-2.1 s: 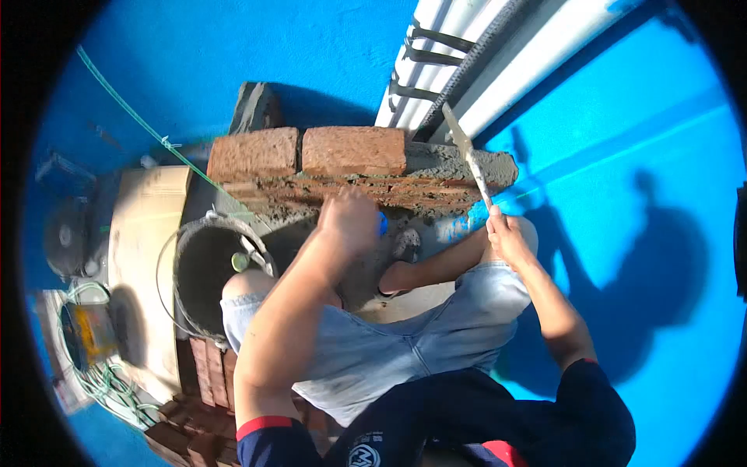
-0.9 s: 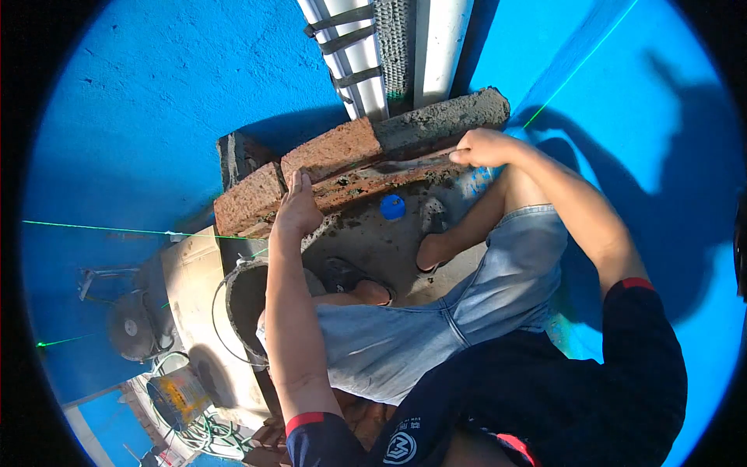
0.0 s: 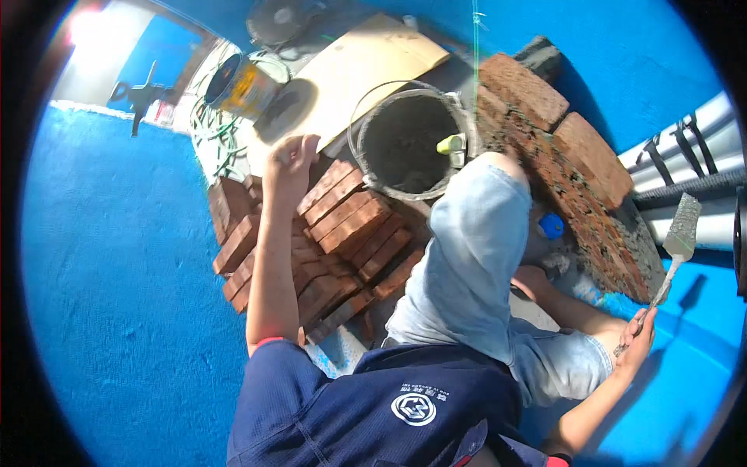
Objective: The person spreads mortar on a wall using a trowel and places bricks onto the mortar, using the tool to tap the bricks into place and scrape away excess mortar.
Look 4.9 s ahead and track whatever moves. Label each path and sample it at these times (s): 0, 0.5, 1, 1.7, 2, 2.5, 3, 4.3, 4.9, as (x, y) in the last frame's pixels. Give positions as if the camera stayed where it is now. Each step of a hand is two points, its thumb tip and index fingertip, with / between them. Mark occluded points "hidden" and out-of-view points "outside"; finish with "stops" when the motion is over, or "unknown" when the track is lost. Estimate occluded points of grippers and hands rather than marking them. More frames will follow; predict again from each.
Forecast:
metal brick trowel: (675, 263) (642, 230) (630, 239) (636, 262) (615, 218) (619, 223) (646, 317) (664, 271) (657, 253)
red clay brick: (356, 228) (370, 235) (379, 247) (663, 249) (692, 274) (717, 254) (661, 238) (648, 228) (647, 233)
left hand: (315, 137)/(316, 144) (392, 254)/(365, 228) (378, 261)/(366, 227) (560, 206)/(557, 91) (611, 224)/(609, 123) (684, 232)/(700, 154) (633, 236)/(672, 223) (617, 213)/(641, 183) (615, 213)/(642, 187)
right hand: (655, 310)/(640, 315) (618, 295)/(625, 284) (612, 297)/(597, 309) (610, 267)/(605, 268) (585, 220)/(583, 227) (572, 256)/(566, 256) (606, 340)/(609, 325) (633, 308)/(647, 299) (627, 293)/(639, 284)

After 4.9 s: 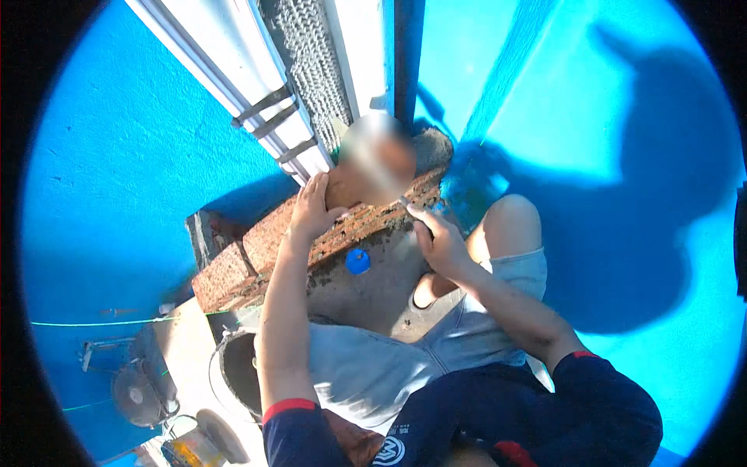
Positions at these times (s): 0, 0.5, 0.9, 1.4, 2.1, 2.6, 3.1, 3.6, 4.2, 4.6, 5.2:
metal brick trowel: (383, 177) (376, 169) (381, 178) (420, 188) (395, 134) (386, 141) (379, 151) (398, 173) (383, 198) (381, 197) (395, 244)
left hand: (344, 211)/(324, 170) (318, 202)/(325, 190) (321, 209)/(329, 198) (403, 270)/(407, 252) (345, 216)/(342, 178) (349, 221)/(353, 184) (345, 224)/(350, 187) (353, 225)/(349, 192) (426, 305)/(426, 292) (431, 315)/(430, 298) (429, 345)/(431, 339)
right hand: (419, 225)/(412, 207) (417, 213)/(411, 198) (416, 221)/(411, 208) (456, 237)/(441, 230) (443, 186)/(435, 166) (402, 134)/(402, 155) (420, 149)/(406, 171) (443, 176)/(420, 194) (435, 213)/(417, 228) (439, 219)/(419, 234) (457, 263)/(471, 256)

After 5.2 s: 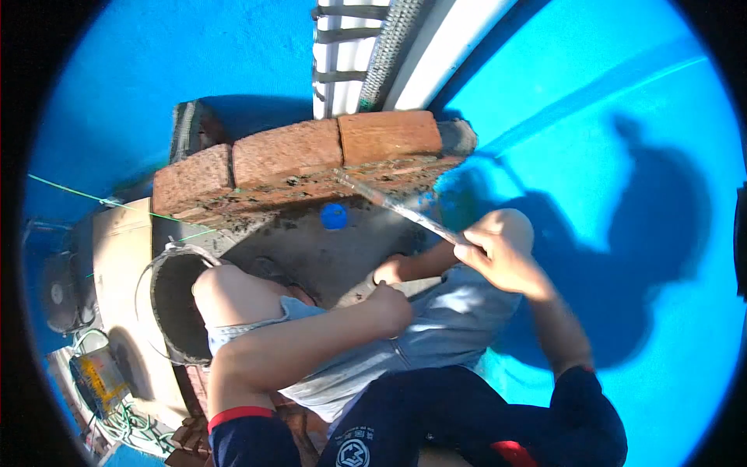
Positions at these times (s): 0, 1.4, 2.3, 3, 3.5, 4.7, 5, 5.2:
metal brick trowel: (403, 210) (445, 160) (317, 160) (333, 165) (257, 176) outside (185, 420) (174, 344)
red brick piece: hidden hidden outside outside outside outside outside (235, 425)
left hand: (389, 326)/(391, 321) (392, 291)/(393, 284) outside outside outside outside outside (198, 454)/(192, 417)
right hand: (460, 252)/(470, 250) (493, 190)/(496, 189) (370, 200)/(386, 214) (379, 197)/(396, 213) (324, 218)/(346, 231) outside (260, 455)/(258, 436) (276, 436)/(264, 401)

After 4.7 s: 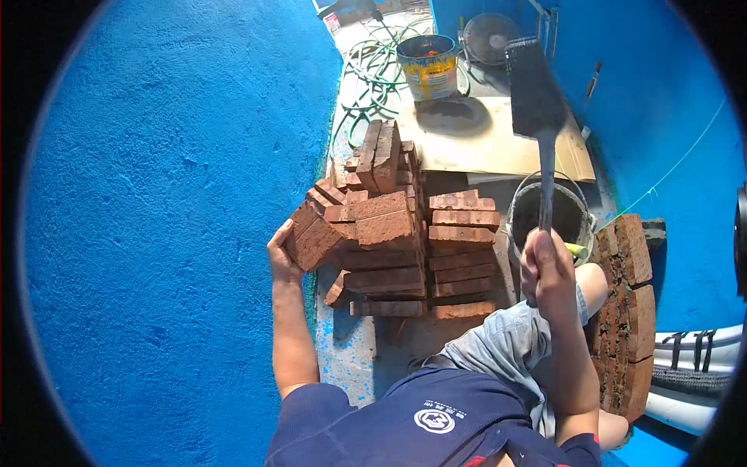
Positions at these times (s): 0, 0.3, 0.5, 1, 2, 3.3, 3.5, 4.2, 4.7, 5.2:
metal brick trowel: (546, 146) (579, 231) (638, 265) (645, 454) (644, 466) (628, 444) (629, 444) (605, 451) (587, 444) (589, 431)
red brick piece: (310, 237) (439, 217) (551, 270) (635, 421) (633, 426) (632, 429) (632, 428) (635, 426) (629, 435) (627, 435)
left hand: (286, 223)/(298, 214) (412, 190)/(442, 189) (561, 230)/(567, 232) (616, 418)/(655, 407) (621, 424)/(644, 423) (623, 423)/(645, 415) (623, 422)/(645, 415) (624, 422)/(643, 415) (626, 426)/(637, 426) (627, 425)/(637, 427)
right hand: (539, 235)/(531, 255) (558, 297)/(544, 290) (591, 327)/(577, 309) (625, 447)/(620, 442) outside (597, 453)/(604, 453) (598, 454)/(606, 454) (572, 462)/(569, 458) (565, 449)/(560, 440) (564, 440)/(560, 432)

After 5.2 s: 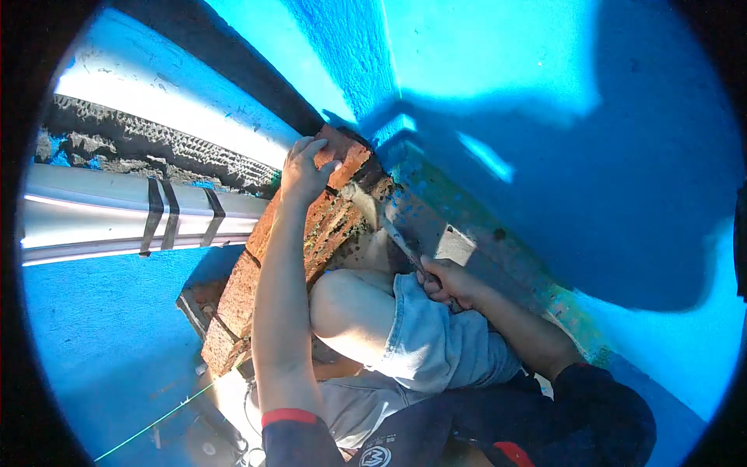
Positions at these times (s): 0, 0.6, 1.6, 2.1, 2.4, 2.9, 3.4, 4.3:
metal brick trowel: (389, 228) (379, 213) (405, 153) (241, 275) (241, 329) (270, 313) (278, 312) (280, 320)
red half brick: hidden hidden hidden outside outside outside (377, 450) (396, 421)
left hand: (337, 164)/(323, 141) (265, 231)/(255, 219) (239, 308)/(238, 303) (305, 382)/(286, 374) outside outside (405, 437)/(370, 448) outside
right hand: (425, 256)/(422, 279) (442, 256)/(440, 281) (443, 209)/(447, 229) (316, 298)/(341, 307) (292, 332)/(308, 331) (309, 312)/(327, 306) (316, 312)/(332, 310) (322, 316)/(338, 314)

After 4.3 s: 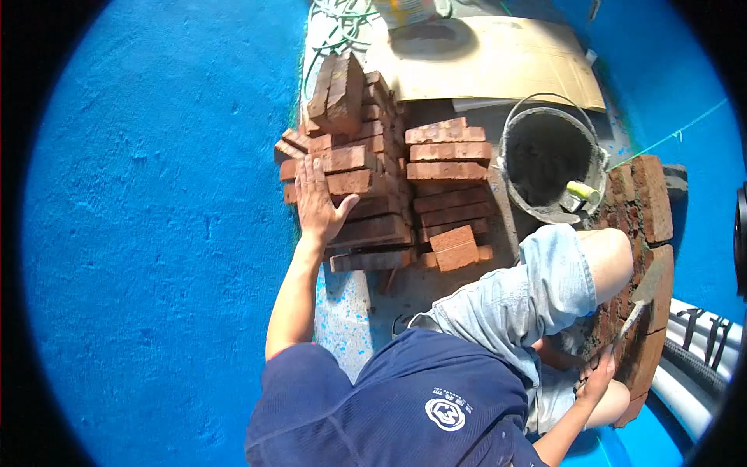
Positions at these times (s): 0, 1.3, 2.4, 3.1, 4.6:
metal brick trowel: (636, 312) (656, 340) (639, 333) (705, 294) (717, 300)
red clay brick: (333, 161) (675, 178) (679, 180) (678, 245) (690, 260)
left hand: (358, 195)/(320, 160) (673, 200)/(677, 155) (687, 191)/(686, 158) (682, 249)/(676, 251) (702, 257)/(697, 265)
right hand: (612, 348)/(602, 356) (620, 365)/(609, 372) (607, 361)/(593, 366) (687, 335)/(672, 348) (682, 317)/(678, 312)

